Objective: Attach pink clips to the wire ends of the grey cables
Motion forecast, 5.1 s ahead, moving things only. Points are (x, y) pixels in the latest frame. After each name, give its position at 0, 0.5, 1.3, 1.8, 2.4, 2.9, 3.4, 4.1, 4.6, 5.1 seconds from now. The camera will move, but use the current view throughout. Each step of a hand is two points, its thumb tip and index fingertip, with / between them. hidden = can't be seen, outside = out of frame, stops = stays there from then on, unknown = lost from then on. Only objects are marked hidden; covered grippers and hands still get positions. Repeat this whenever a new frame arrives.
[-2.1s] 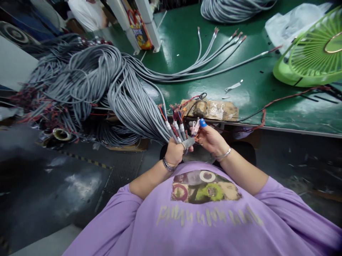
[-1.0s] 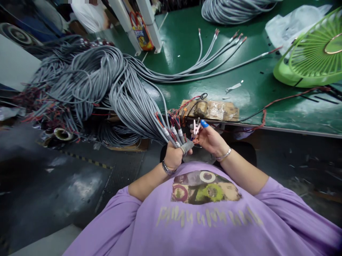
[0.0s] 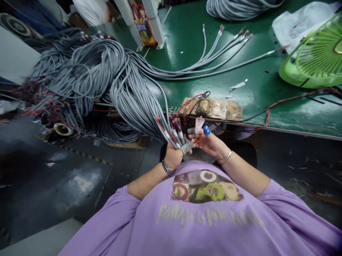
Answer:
left hand: (194, 142)/(191, 146) (196, 145)/(192, 149) (200, 147)/(193, 148) (198, 144)/(193, 148) (195, 146)/(190, 148) (195, 145)/(190, 149) (193, 144)/(189, 148) (195, 138)/(192, 146) (198, 138)/(193, 145) (194, 142)/(191, 147)
right hand: (204, 126)/(193, 133) (194, 143)/(196, 142) (198, 137)/(200, 137) (200, 141)/(196, 140) (204, 128)/(207, 131) (192, 143)/(192, 140) (192, 140)/(194, 141) (202, 119)/(200, 128) (206, 111)/(194, 122) (205, 114)/(194, 125)

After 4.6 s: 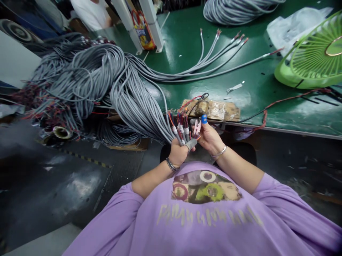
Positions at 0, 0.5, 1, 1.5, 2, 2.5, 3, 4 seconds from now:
left hand: (197, 139)/(192, 146) (194, 143)/(190, 148) (196, 140)/(192, 147) (197, 142)/(192, 148) (196, 144)/(192, 150) (200, 151)/(195, 149) (192, 142)/(190, 146) (193, 142)/(191, 146)
right hand: (205, 112)/(194, 123) (204, 115)/(193, 126) (205, 115)/(192, 127) (208, 116)/(195, 126) (199, 145)/(195, 141) (192, 143)/(192, 142) (195, 144)/(194, 139) (202, 125)/(197, 132)

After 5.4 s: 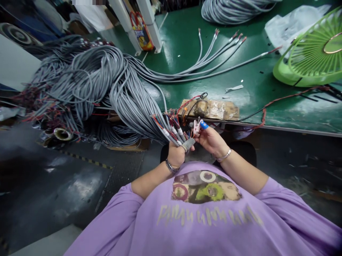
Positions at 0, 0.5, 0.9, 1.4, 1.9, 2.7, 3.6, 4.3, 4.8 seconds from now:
bundle of grey cables: (137, 104) (138, 104) (137, 105) (138, 105) (137, 105) (137, 105) (134, 108) (129, 107) (126, 107)
single grey cable: (162, 96) (163, 96) (163, 97) (163, 96) (163, 97) (163, 97) (161, 100) (165, 121) (169, 116)
left hand: (193, 139)/(192, 144) (196, 137)/(194, 146) (194, 140)/(192, 144) (200, 148)/(196, 148) (195, 138)/(194, 146) (195, 142)/(192, 148) (202, 151)/(198, 143) (163, 150)/(170, 152) (149, 156)/(155, 160)
right hand: (201, 119)/(195, 126) (201, 117)/(193, 126) (205, 123)/(195, 132) (193, 141)/(193, 141) (204, 117)/(196, 127) (209, 116)/(198, 127) (198, 148)/(197, 139) (212, 149)/(209, 146) (244, 132)/(246, 135)

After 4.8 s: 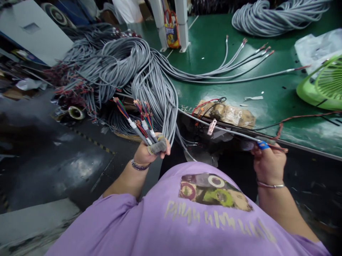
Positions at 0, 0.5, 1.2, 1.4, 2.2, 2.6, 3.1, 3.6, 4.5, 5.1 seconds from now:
left hand: (166, 145)/(168, 150) (199, 144)/(203, 137) (208, 150)/(206, 146) (207, 148)/(205, 149) (202, 140)/(199, 143) (209, 148)/(202, 149) (207, 146)/(201, 147) (205, 143)/(201, 146) (205, 145)/(199, 148) (203, 143)/(199, 146)
right hand: (256, 141)/(258, 145) (198, 151)/(198, 152) (207, 143)/(210, 142) (207, 142)/(208, 142) (204, 144)/(206, 143) (204, 141)/(205, 141) (204, 141)/(204, 140) (204, 139)/(205, 141) (203, 142)/(202, 140) (204, 143)/(206, 143)

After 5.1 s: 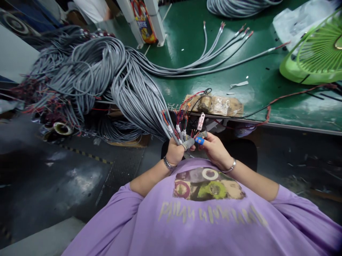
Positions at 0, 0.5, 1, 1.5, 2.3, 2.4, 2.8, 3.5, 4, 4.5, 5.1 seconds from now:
left hand: (194, 139)/(191, 143) (194, 139)/(190, 143) (198, 147)/(191, 151) (199, 148)/(191, 153) (196, 144)/(191, 147) (197, 143)/(193, 146) (202, 137)/(197, 141) (203, 138)/(197, 144) (200, 140)/(196, 146) (201, 135)/(197, 142) (200, 138)/(196, 143)
right hand: (196, 140)/(198, 139) (201, 140)/(200, 141) (197, 142)/(196, 139) (195, 142)/(196, 141) (209, 127)/(200, 133) (210, 120)/(200, 130) (207, 114)/(201, 124) (207, 109)/(194, 117) (206, 111)/(194, 121) (205, 112)/(196, 125) (209, 111)/(197, 121)

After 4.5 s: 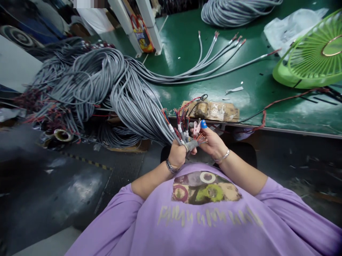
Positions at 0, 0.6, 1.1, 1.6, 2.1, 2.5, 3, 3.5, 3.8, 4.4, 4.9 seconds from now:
left hand: (198, 140)/(194, 147) (198, 144)/(193, 149) (197, 141)/(194, 147) (197, 142)/(194, 147) (195, 144)/(192, 148) (196, 142)/(193, 146) (199, 147)/(196, 150) (194, 144)/(192, 148) stops
right hand: (201, 118)/(193, 131) (205, 116)/(194, 127) (203, 117)/(193, 127) (202, 115)/(194, 126) (202, 119)/(195, 127) (202, 133)/(195, 136) (193, 143)/(195, 143) (200, 140)/(197, 141) (207, 119)/(196, 131) (203, 117)/(195, 127) (207, 116)/(194, 126)

